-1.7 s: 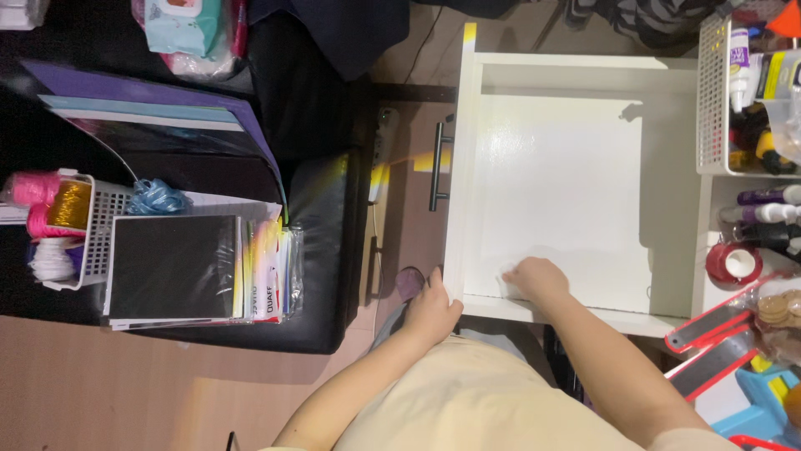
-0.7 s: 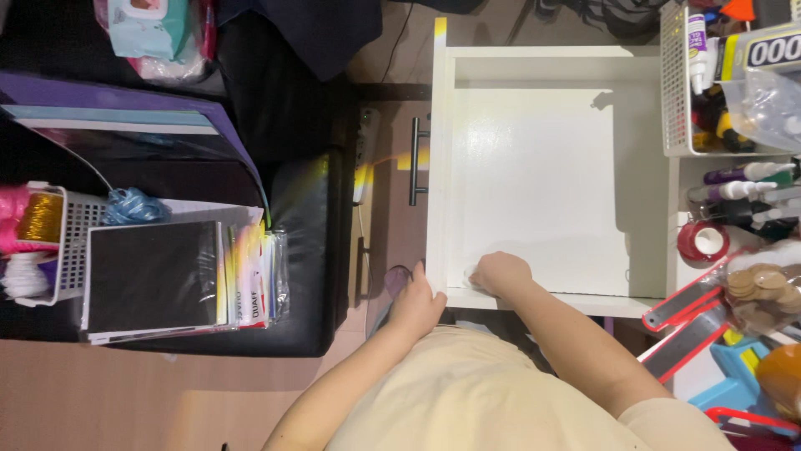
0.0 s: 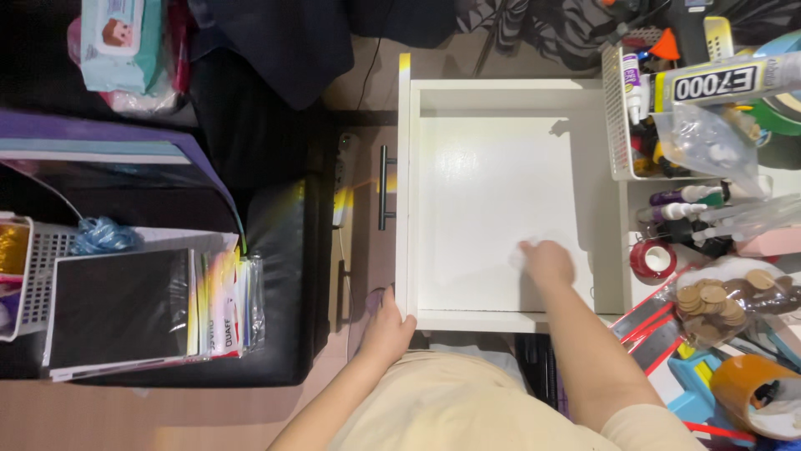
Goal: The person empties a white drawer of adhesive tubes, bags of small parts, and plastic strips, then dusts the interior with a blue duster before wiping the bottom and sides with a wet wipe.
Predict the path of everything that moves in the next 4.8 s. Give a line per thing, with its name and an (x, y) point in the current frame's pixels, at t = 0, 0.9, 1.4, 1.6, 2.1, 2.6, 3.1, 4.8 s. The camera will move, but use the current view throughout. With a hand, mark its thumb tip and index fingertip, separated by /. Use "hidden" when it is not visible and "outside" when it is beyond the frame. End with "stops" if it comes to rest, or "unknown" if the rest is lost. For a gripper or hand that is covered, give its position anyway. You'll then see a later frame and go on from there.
white wet wipe: (522, 252) (472, 267) (471, 314) (486, 324) (517, 323) (480, 257) (468, 206) (572, 174)
left hand: (412, 326)/(394, 296) (419, 319)/(396, 294) (473, 310)/(472, 302) (474, 319)/(476, 314) (476, 292)/(481, 290) (477, 267)/(468, 242) (482, 240)/(474, 213) (584, 219)/(583, 191)
right hand: (523, 253)/(538, 266) (471, 294)/(468, 289) (483, 323)/(491, 319) (498, 337)/(504, 336) (570, 344)/(570, 337) (559, 346)/(561, 334) (552, 381)/(545, 369) unknown

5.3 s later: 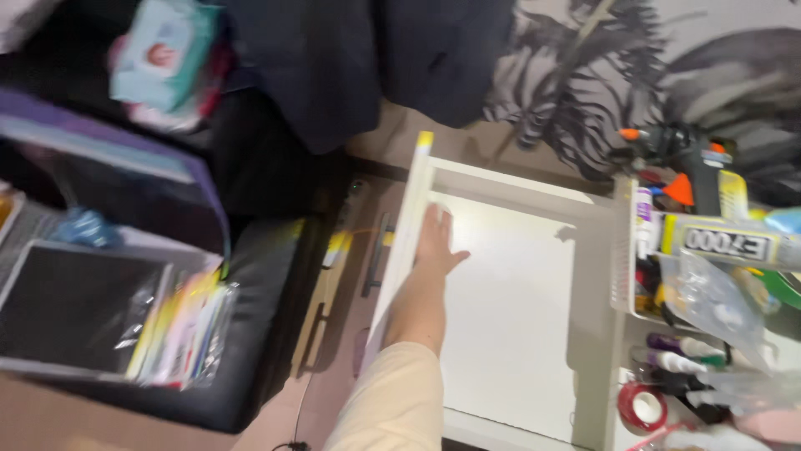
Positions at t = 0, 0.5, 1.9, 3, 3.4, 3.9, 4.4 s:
white wet wipe: (439, 209) (392, 308) (420, 201) (393, 284) (370, 370) (398, 426) (532, 450)
left hand: (473, 261)/(450, 225) (360, 419)/(387, 361) (408, 243)/(417, 210) (389, 326)/(395, 298) (373, 419)/(376, 389) (371, 424)/(379, 430) outside

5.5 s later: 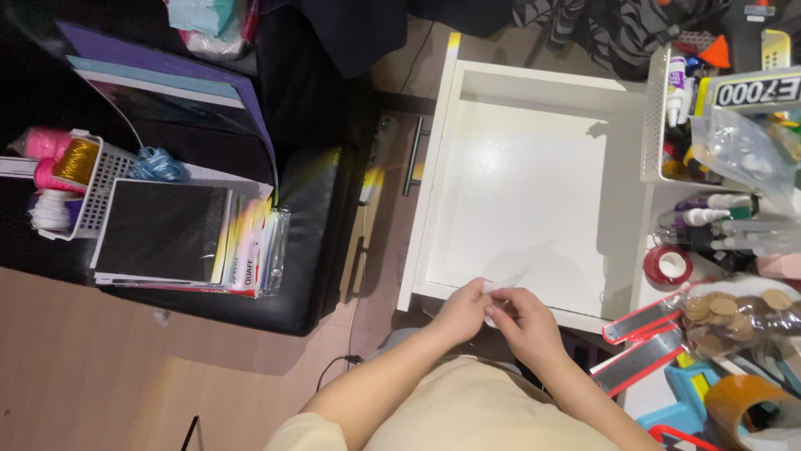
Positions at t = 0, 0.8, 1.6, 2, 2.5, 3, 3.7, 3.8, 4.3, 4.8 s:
white wet wipe: (493, 301) (436, 213) (476, 57) (582, 74) (500, 59) (469, 223) (470, 291) (460, 290) (426, 299) (420, 283)
left hand: (491, 305)/(494, 307) (429, 274)/(435, 239) (434, 267)/(446, 247) (443, 255)/(446, 251) (435, 278)/(450, 253) (434, 277)/(448, 250) (419, 264)/(401, 239) (417, 261)/(404, 247) (407, 258)/(410, 256) (410, 257)/(404, 254)
right hand: (492, 318)/(492, 305) (436, 229)/(433, 224) (472, 84)/(476, 67) (579, 99)/(583, 75) (499, 98)/(498, 74) (481, 249)/(475, 226) (477, 299)/(483, 303) (463, 298)/(467, 305) (439, 319)/(431, 300) (417, 314)/(419, 292)

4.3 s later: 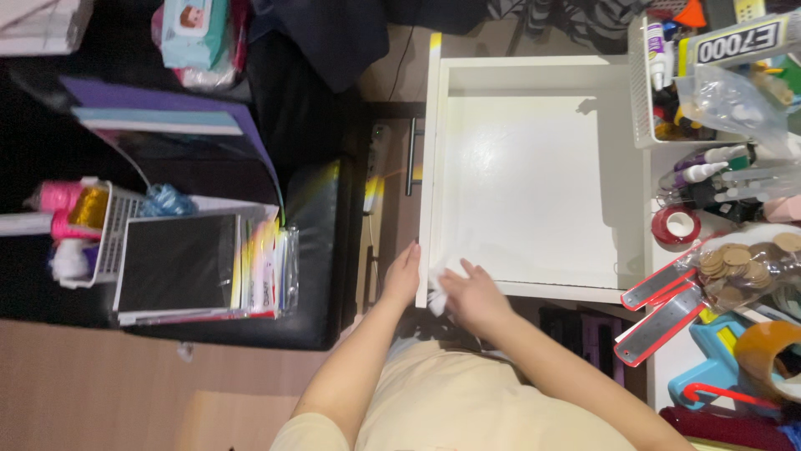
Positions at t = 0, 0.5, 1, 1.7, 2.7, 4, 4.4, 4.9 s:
white wet wipe: (439, 288) (432, 274) (567, 288) (443, 264) (433, 255) (433, 123) (444, 47) (433, 109)
left hand: (416, 251)/(418, 249) (418, 250)/(412, 249) (420, 250)/(413, 232) (447, 235)/(446, 238) (402, 206)/(402, 211) (436, 139)/(431, 111) (442, 67)/(430, 42) (424, 136)/(422, 106)
right hand: (454, 306)/(445, 289) (433, 305)/(431, 283) (545, 309)/(555, 286) (458, 249)/(450, 262) (457, 272)/(461, 266) (504, 281)/(512, 268) (504, 288)/(514, 275) (503, 278)/(509, 272)

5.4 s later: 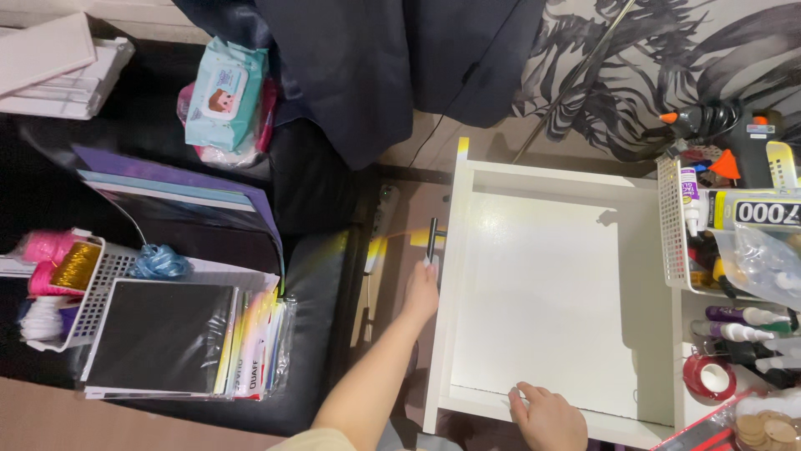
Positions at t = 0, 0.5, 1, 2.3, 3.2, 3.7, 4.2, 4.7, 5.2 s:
white wet wipe: (431, 264) (432, 214) (424, 273) (423, 334) (494, 330) (531, 327) (577, 337) (581, 336) (602, 328)
white drawer with black handle: (559, 298) (559, 298) (559, 298) (559, 298) (551, 306) (596, 304) (616, 305) (617, 310) (623, 314)
red-edged plastic strip: (703, 428) (703, 428) (703, 428) (703, 428) (703, 428) (712, 435) outside stops
left hand: (430, 272)/(437, 283) (436, 232)/(437, 226) (441, 313)/(433, 280) (430, 342)/(426, 332) (449, 334)/(452, 338) (546, 339)/(562, 343) (581, 350)/(576, 333) (590, 359)/(571, 347) (603, 383)/(599, 347)
right hand: (517, 400)/(520, 397) (518, 401)/(521, 397) (517, 400)/(521, 394) (514, 399)/(520, 396) (547, 445)/(551, 429) outside (575, 434)/(580, 416) (547, 416)/(558, 404) (537, 400)/(551, 383)

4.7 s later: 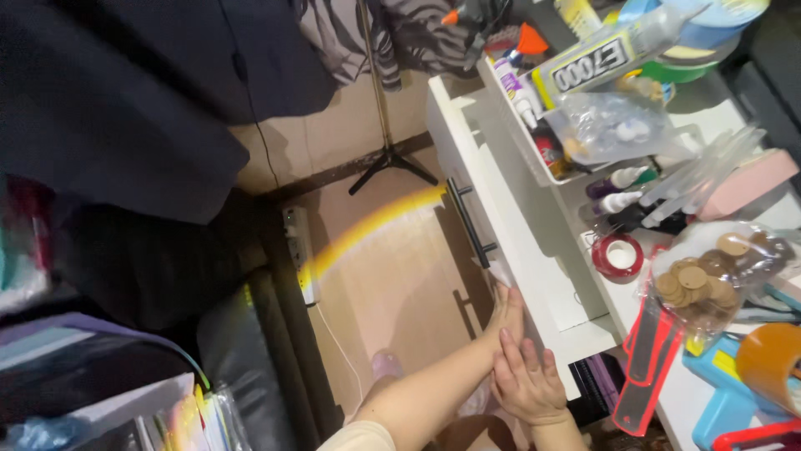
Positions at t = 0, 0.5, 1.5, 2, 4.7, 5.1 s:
white wet wipe: (499, 274) (512, 257) (562, 243) (543, 243) (356, 169) (334, 173)
white drawer with black handle: (519, 232) (523, 237) (563, 240) (525, 176) stops
second white drawer: hidden (470, 274) (470, 274) (470, 274) hidden (456, 285)
left hand: (513, 294)/(499, 288) (536, 311)/(522, 275) (574, 281)/(558, 240) (537, 269)/(537, 262) (363, 193)/(364, 177) (365, 198)/(346, 179)
right hand: (495, 378)/(499, 360) (486, 362)/(492, 336) (520, 342)/(531, 309) (521, 328)/(520, 309) unknown

